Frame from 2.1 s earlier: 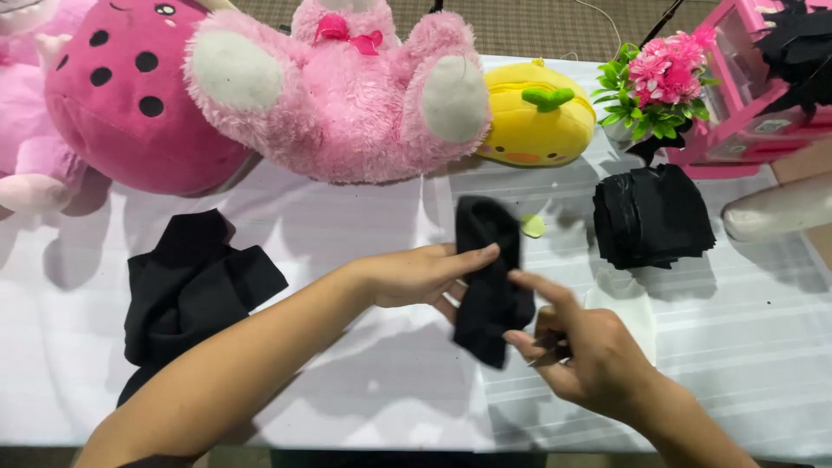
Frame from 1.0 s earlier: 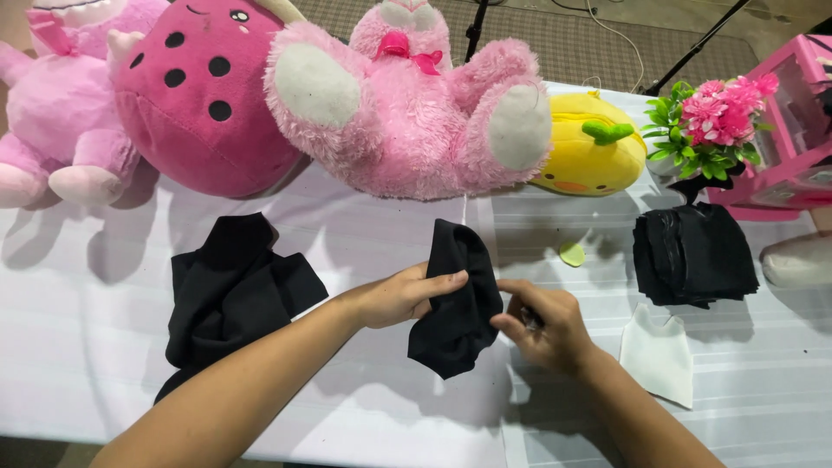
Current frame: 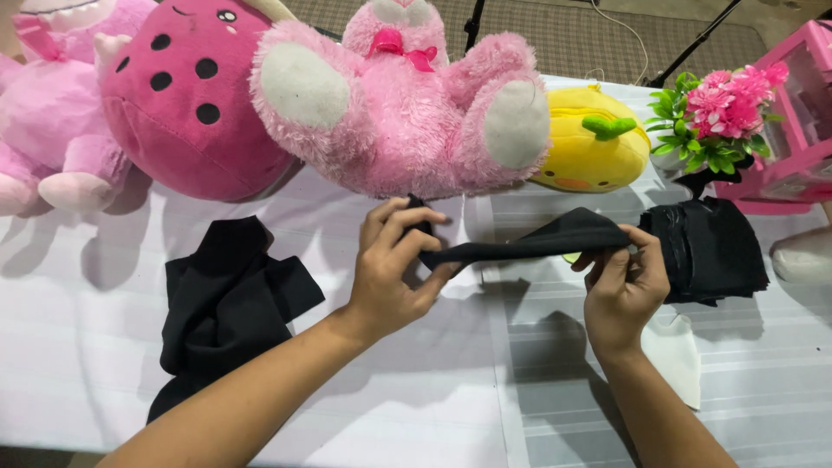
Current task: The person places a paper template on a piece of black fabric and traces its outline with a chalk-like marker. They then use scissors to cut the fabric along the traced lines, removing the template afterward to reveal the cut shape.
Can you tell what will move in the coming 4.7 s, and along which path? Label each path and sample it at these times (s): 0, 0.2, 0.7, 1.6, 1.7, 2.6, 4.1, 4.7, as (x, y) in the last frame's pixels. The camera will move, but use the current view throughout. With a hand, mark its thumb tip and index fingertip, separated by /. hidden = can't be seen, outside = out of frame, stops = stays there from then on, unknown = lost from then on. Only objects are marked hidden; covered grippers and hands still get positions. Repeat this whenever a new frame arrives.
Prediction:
long black fabric strip: (526, 244) (520, 246) (523, 256) (530, 228) (526, 230) (511, 361) (511, 365) (501, 348)
small black scissors: hidden hidden hidden hidden hidden hidden (589, 261) (567, 270)
left hand: (458, 259)/(440, 254) (450, 249)/(427, 250) (449, 268)/(436, 263) (410, 228)/(419, 216) (405, 237)/(416, 226) outside (491, 380)/(482, 358) (482, 441)/(468, 419)
right hand: (625, 239)/(606, 230) (646, 236)/(629, 234) (640, 234)/(624, 208) (655, 234)/(645, 203) (651, 235)/(633, 212) (579, 236)/(575, 224) (558, 245)/(557, 238) (537, 256)/(532, 245)

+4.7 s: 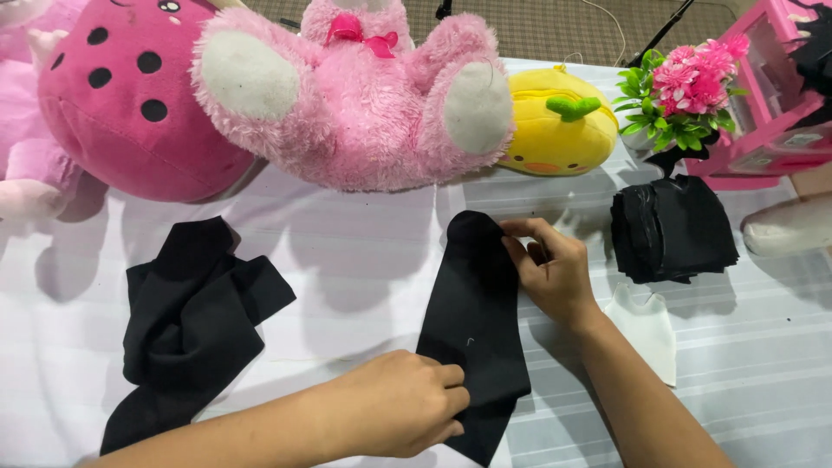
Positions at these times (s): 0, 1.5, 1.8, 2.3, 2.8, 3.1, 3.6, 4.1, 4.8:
long black fabric strip: (473, 335) (466, 357) (466, 352) (477, 331) (488, 362) (472, 325) (465, 355) (468, 348) (468, 358)
small black scissors: (537, 254) (532, 252) (531, 253) (538, 243) (543, 243) (531, 252) (520, 253) (510, 254) (509, 256)
left hand: (458, 429)/(443, 408) (474, 239)/(481, 225) (465, 226)/(480, 212) (453, 406)/(494, 348) (453, 425)/(482, 348) outside/(496, 401) (454, 268)/(456, 224) (463, 235)/(453, 201) (446, 227)/(442, 189)
right hand: (507, 241)/(502, 230) (504, 239)/(506, 229) (496, 245)/(497, 228) (505, 241)/(508, 221) (510, 237)/(517, 235) (500, 245)/(502, 243) (479, 251)/(484, 234) (483, 245)/(493, 232) (487, 249)/(493, 232)

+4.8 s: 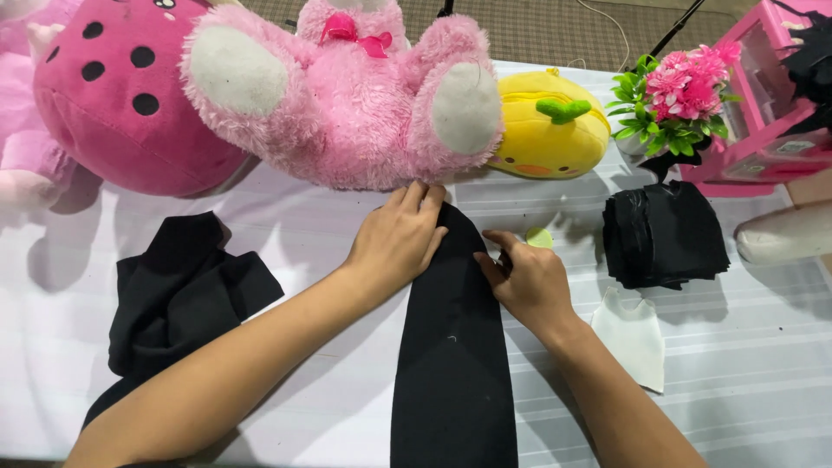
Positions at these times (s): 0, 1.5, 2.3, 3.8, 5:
paper template: (630, 338) (630, 338) (621, 349) (636, 369) (428, 247)
small black scissors: (503, 261) (451, 335) (670, 329) (691, 342) hidden
left hand: (440, 230)/(436, 193) (441, 232)/(438, 211) (451, 332)/(463, 301) (442, 305)/(448, 301) (429, 270)/(434, 242)
right hand: (481, 254)/(487, 237) (438, 323)/(432, 306) (618, 327)/(664, 336) (635, 351)/(674, 359) (445, 282)/(454, 223)

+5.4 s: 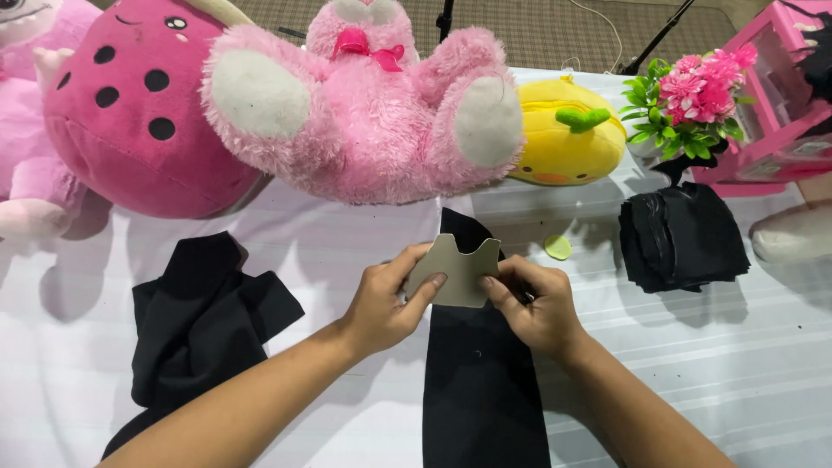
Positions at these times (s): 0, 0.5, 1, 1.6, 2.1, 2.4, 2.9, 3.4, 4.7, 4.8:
paper template: (455, 273) (480, 283) (470, 285) (463, 283) (459, 282) (460, 280) (458, 282) (468, 282) stops
small black scissors: hidden hidden (527, 274) (507, 294) (505, 294) (508, 293) (501, 300) (516, 278) (526, 271) (526, 272)
left hand: (437, 282)/(445, 256) (434, 265)/(441, 240) (445, 285)/(451, 266) (432, 275)/(443, 239) (421, 271)/(438, 235) (425, 272)/(439, 231) (419, 270)/(439, 233) (430, 272)/(445, 249) (466, 328)/(451, 250) (462, 325)/(454, 250)
right hand: (482, 276)/(481, 282) (507, 258)/(506, 275) (494, 272)/(506, 257) (479, 295)/(477, 271) (471, 307)/(477, 262) (474, 309)/(484, 261) (468, 315)/(475, 263) (489, 279)/(496, 255) (496, 270)/(505, 262) (497, 268)/(505, 261)

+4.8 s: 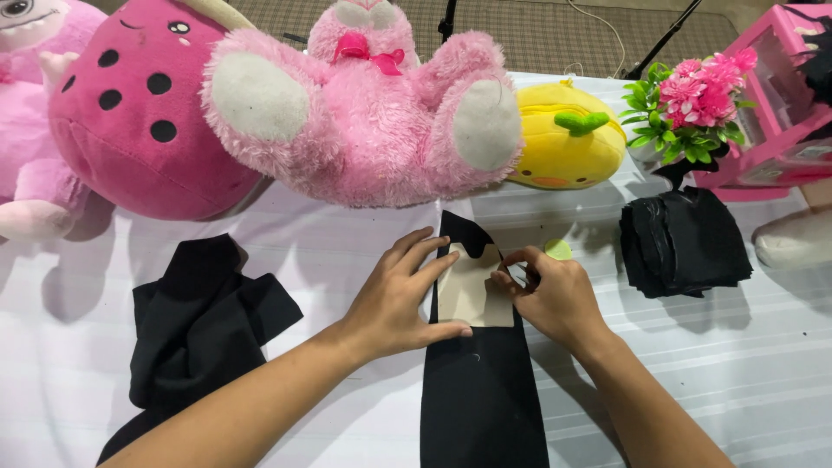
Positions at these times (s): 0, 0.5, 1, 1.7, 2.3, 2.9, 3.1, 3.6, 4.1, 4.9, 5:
small black scissors: (529, 277) (530, 276) (525, 287) (523, 294) (530, 281) (529, 280) (529, 280) (529, 280) (528, 281) (529, 288) (518, 298)
left hand: (464, 330)/(456, 255) (450, 294)/(454, 264) (466, 332)/(456, 251) (462, 332)/(455, 241) (458, 327)/(450, 240) (459, 326)/(447, 238) (458, 324)/(446, 238) (457, 327)/(445, 236) (456, 326)/(448, 242) (458, 324)/(453, 264) (461, 319)/(453, 265)
right hand: (499, 274)/(508, 266) (493, 274)/(500, 255) (492, 311)/(501, 255) (493, 320)/(501, 252) (501, 294)/(507, 270) (504, 295)/(506, 269) (503, 295)/(507, 270) (502, 293)/(506, 269) (501, 294)/(508, 270) (493, 300)/(492, 266) (485, 309)/(484, 274)

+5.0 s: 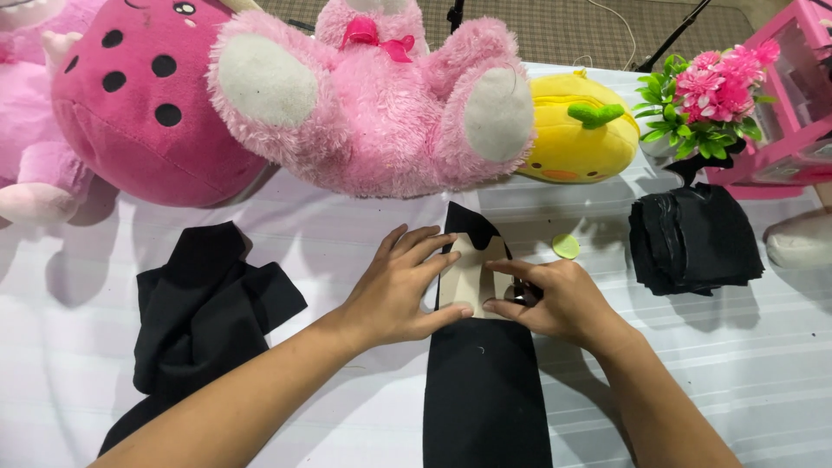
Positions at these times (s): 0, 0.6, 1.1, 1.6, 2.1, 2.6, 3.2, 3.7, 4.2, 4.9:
paper template: (474, 278) (476, 280) (498, 289) stops
yellow-green tailor's chalk: (566, 246) (566, 246) (566, 246) (566, 246) (566, 246) (572, 243) (577, 237) (517, 211) (504, 226) (503, 226)
small black scissors: (524, 291) (513, 299) (514, 297) (574, 236) (587, 231) hidden hidden (621, 254) stops
left hand: (466, 312)/(459, 257) (414, 304)/(429, 282) (460, 285)/(475, 276) (462, 288)/(488, 278) (479, 289)/(486, 280) (492, 293)/(503, 276) (493, 292)/(490, 281) (489, 295)/(499, 271) stops
right hand: (490, 302)/(490, 267) (491, 305)/(486, 269) (494, 306)/(489, 268) (547, 231)/(562, 225) (586, 246)/(585, 205) (550, 245)/(562, 220) (571, 243)/(577, 232) (520, 211)/(523, 203) (509, 221)/(508, 216) (505, 223)/(509, 224)

